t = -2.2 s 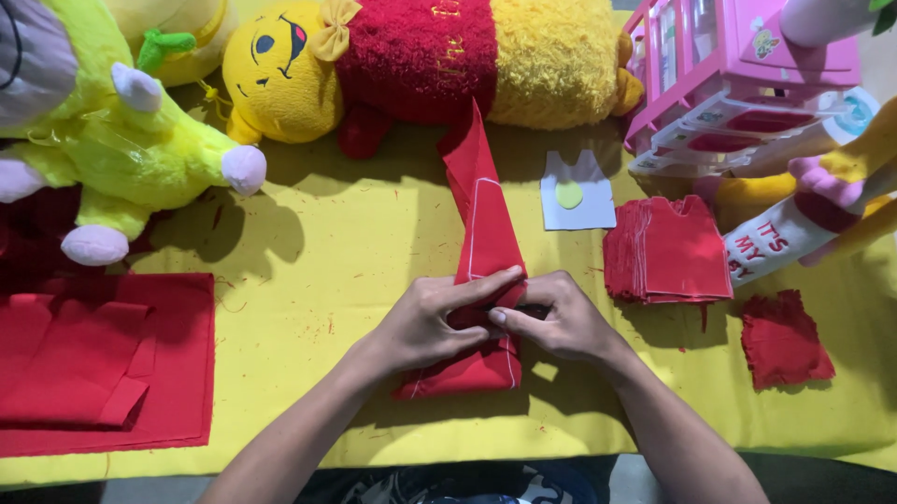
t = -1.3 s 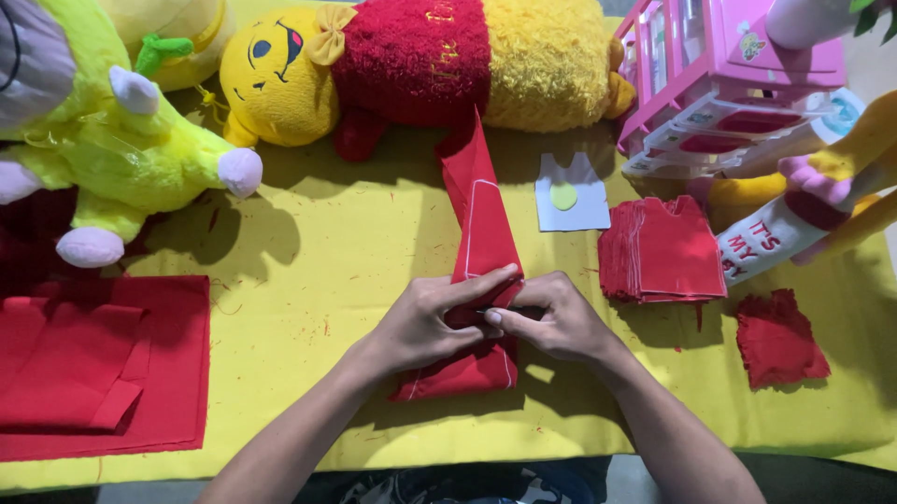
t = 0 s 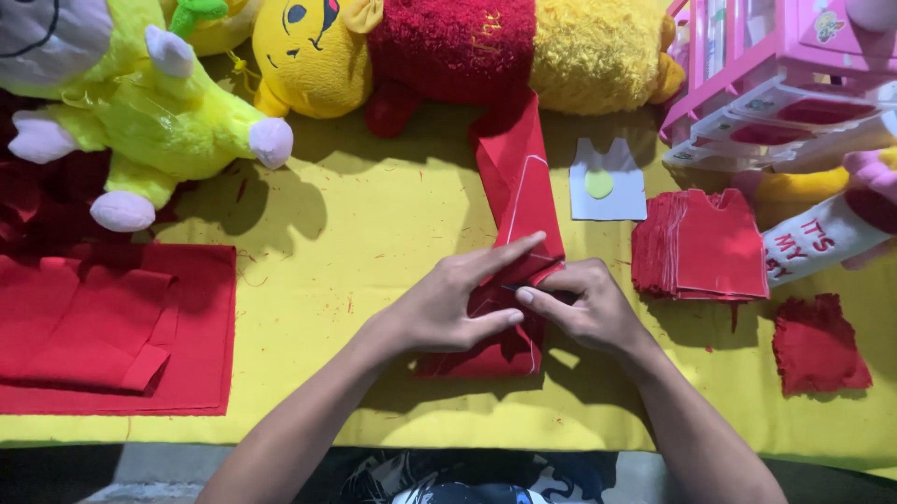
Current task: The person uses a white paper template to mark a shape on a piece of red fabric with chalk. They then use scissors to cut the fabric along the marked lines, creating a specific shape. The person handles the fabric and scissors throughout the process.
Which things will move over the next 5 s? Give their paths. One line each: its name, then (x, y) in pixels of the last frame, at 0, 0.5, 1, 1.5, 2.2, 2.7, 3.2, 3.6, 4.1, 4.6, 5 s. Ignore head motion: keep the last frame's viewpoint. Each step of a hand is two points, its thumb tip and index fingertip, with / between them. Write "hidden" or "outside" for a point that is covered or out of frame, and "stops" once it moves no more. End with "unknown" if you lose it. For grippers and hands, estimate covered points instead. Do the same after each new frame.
red fabric piece with chalk outline: (516, 277) (519, 290) (516, 292) (519, 299) (508, 294) (525, 263) (507, 237) (501, 246) (496, 246) (488, 237) (484, 230)
plain red fabric strip: (499, 157) (498, 157) (491, 161) (495, 161) (489, 172) stops
black thread snips (scissors): (544, 294) (547, 288) (547, 290) (544, 291) (568, 310) (596, 266) (577, 265) (576, 270) stops
left hand: (520, 316)/(544, 235) (510, 290)/(525, 262) (513, 295)/(527, 265) (516, 301)/(534, 267) (502, 287)/(497, 197) (510, 286)/(515, 255) (493, 250)/(493, 233) (498, 272)/(497, 269) (508, 272)/(501, 259) (501, 266)/(492, 252) (500, 257)/(490, 249)
right hand: (520, 297)/(540, 318) (530, 289)/(555, 314) (523, 289)/(543, 313) (522, 294)/(529, 310) (523, 319)/(523, 319) (554, 267)/(559, 277) (541, 266)/(553, 282) (545, 263)/(546, 272) (531, 263)/(528, 264) (545, 266)/(545, 228) (545, 267)/(546, 228)

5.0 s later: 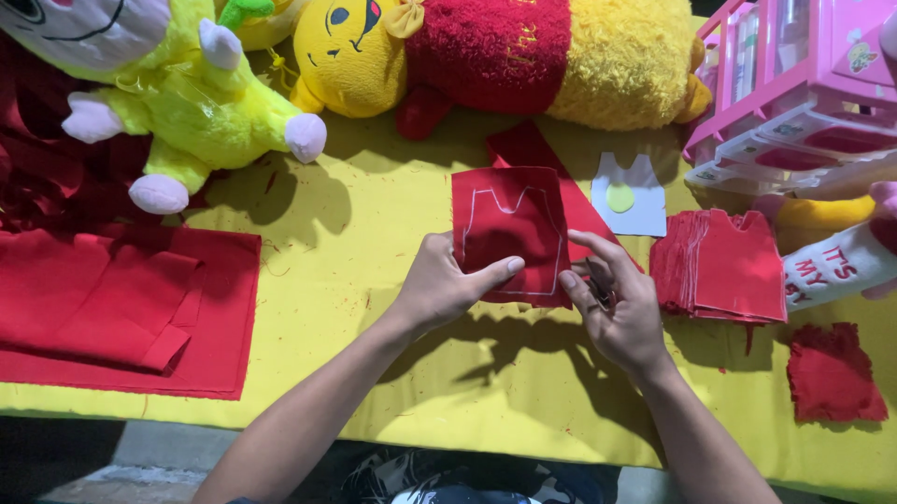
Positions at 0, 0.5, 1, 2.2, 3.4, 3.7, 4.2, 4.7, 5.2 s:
red fabric piece with chalk outline: (510, 235) (514, 241) (521, 253) (533, 273) (525, 251) (538, 289) (531, 283) (532, 264) (535, 271)
black thread snips (scissors): (598, 284) (599, 290) (597, 289) (633, 270) (630, 265) (634, 261) (619, 263) (630, 265) (605, 271)
left hand: (526, 263)/(516, 254) (525, 262)/(526, 246) (522, 262)/(523, 262) (487, 256)/(525, 273) (511, 285)/(522, 250) (517, 299)/(556, 243) (526, 262)/(529, 232) (527, 261)/(520, 245) (538, 283)/(529, 260)
right hand: (567, 276)/(572, 238) (560, 273)/(566, 232) (562, 275)/(566, 252) (597, 259)/(588, 246) (584, 268)/(601, 227) (598, 276)/(605, 228) (586, 269)/(590, 238) (595, 263)/(600, 236) (576, 267)/(577, 248)

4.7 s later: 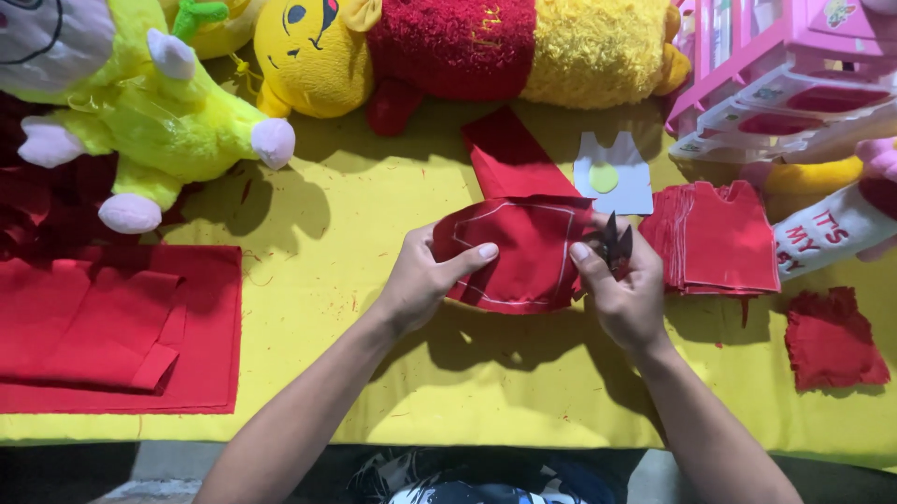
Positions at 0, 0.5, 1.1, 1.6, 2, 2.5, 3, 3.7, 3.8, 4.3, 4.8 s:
red fabric piece with chalk outline: (513, 255) (517, 261) (495, 228) (466, 218) (472, 224) (465, 222) (476, 224) (474, 226) (474, 225) (470, 227) (470, 232)
black thread snips (scissors): (614, 246) (589, 255) (571, 244) (548, 254) (548, 263) (542, 268) (538, 266) (536, 263) (537, 263) (532, 270) (532, 269)
left hand: (504, 253)/(498, 236) (520, 274)/(510, 251) (500, 231)/(488, 238) (467, 211)/(468, 214) (461, 217)/(472, 219) (513, 250)/(494, 242) (508, 251)/(488, 277) (509, 247)/(488, 286) (504, 248)/(486, 285) (511, 254)/(492, 274) (510, 260)/(494, 273)
right hand: (578, 247)/(582, 220) (559, 253)/(558, 234) (580, 243)/(550, 235) (548, 263)/(529, 251) (547, 270)/(530, 267) (543, 273)/(530, 276) (538, 273)/(531, 283) stops

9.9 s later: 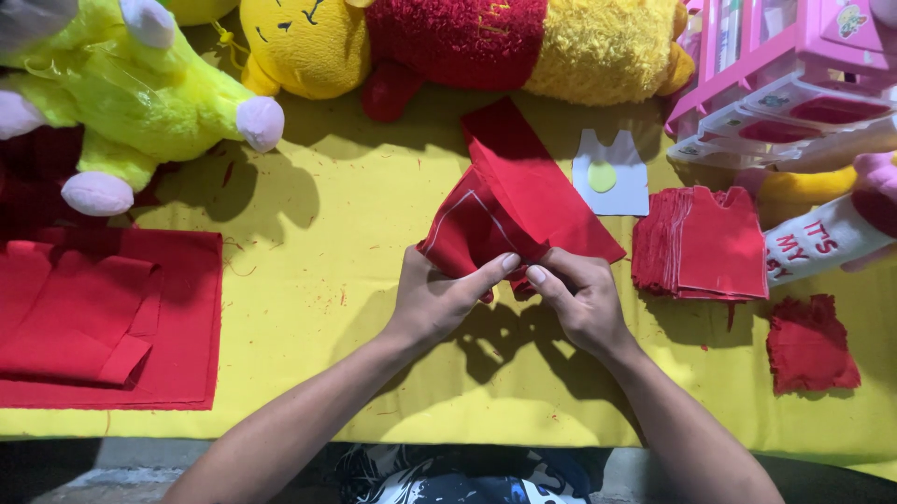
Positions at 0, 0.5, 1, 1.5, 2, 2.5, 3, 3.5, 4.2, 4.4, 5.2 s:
red fabric piece with chalk outline: (482, 223) (484, 221) (484, 222) (493, 232) (493, 234) (490, 234) (494, 234) (498, 242) (501, 243) (501, 243) (510, 252)
left hand: (517, 263)/(500, 283) (513, 258)/(498, 279) (508, 254)/(493, 277) (519, 263)/(503, 279) (522, 265)/(505, 279) (516, 263)/(501, 278) (517, 261)/(501, 279) (514, 264)/(496, 288) (527, 266)/(505, 293) (523, 271)/(503, 294) (523, 271)/(489, 300)
right hand: (527, 263)/(524, 284) (528, 262)/(517, 269) (526, 266)/(513, 271) (525, 268)/(522, 280) (526, 264)/(529, 286) (524, 263)/(530, 289) (526, 260)/(524, 280) (533, 264)/(534, 286) (536, 263)/(541, 292) stops

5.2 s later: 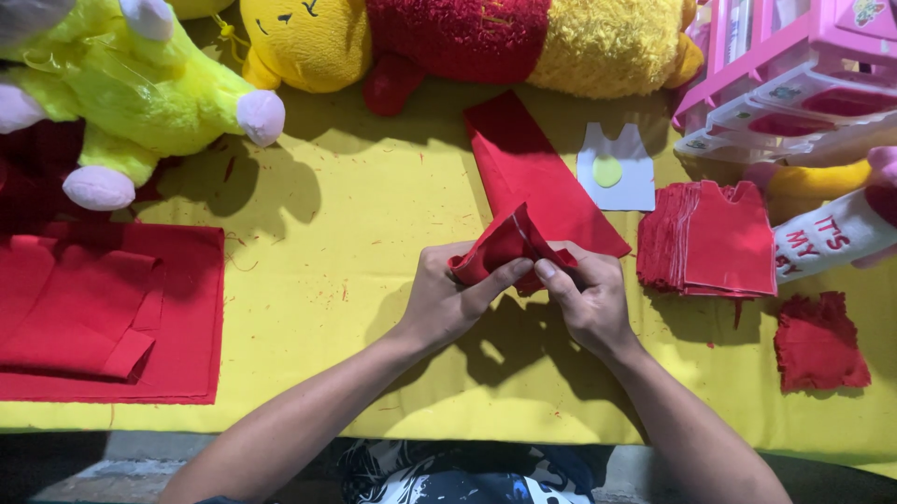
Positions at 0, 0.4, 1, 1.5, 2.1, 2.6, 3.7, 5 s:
red fabric piece with chalk outline: (512, 246) (511, 247) (501, 237) (500, 231) (495, 227) (495, 227) (493, 227) (515, 270)
left hand: (525, 266)/(490, 296) (524, 264)/(484, 297) (519, 261)/(493, 289) (519, 260)/(504, 274) (518, 258)/(501, 273) (524, 256)/(506, 275) (524, 250)/(503, 273) (515, 278)/(516, 252)
right hand: (535, 251)/(546, 288) (533, 253)/(544, 287) (542, 258)/(551, 291) (537, 265)/(543, 285) (533, 264)/(531, 275) (531, 263)/(532, 277) (539, 261)/(527, 263) (550, 270)/(557, 273)

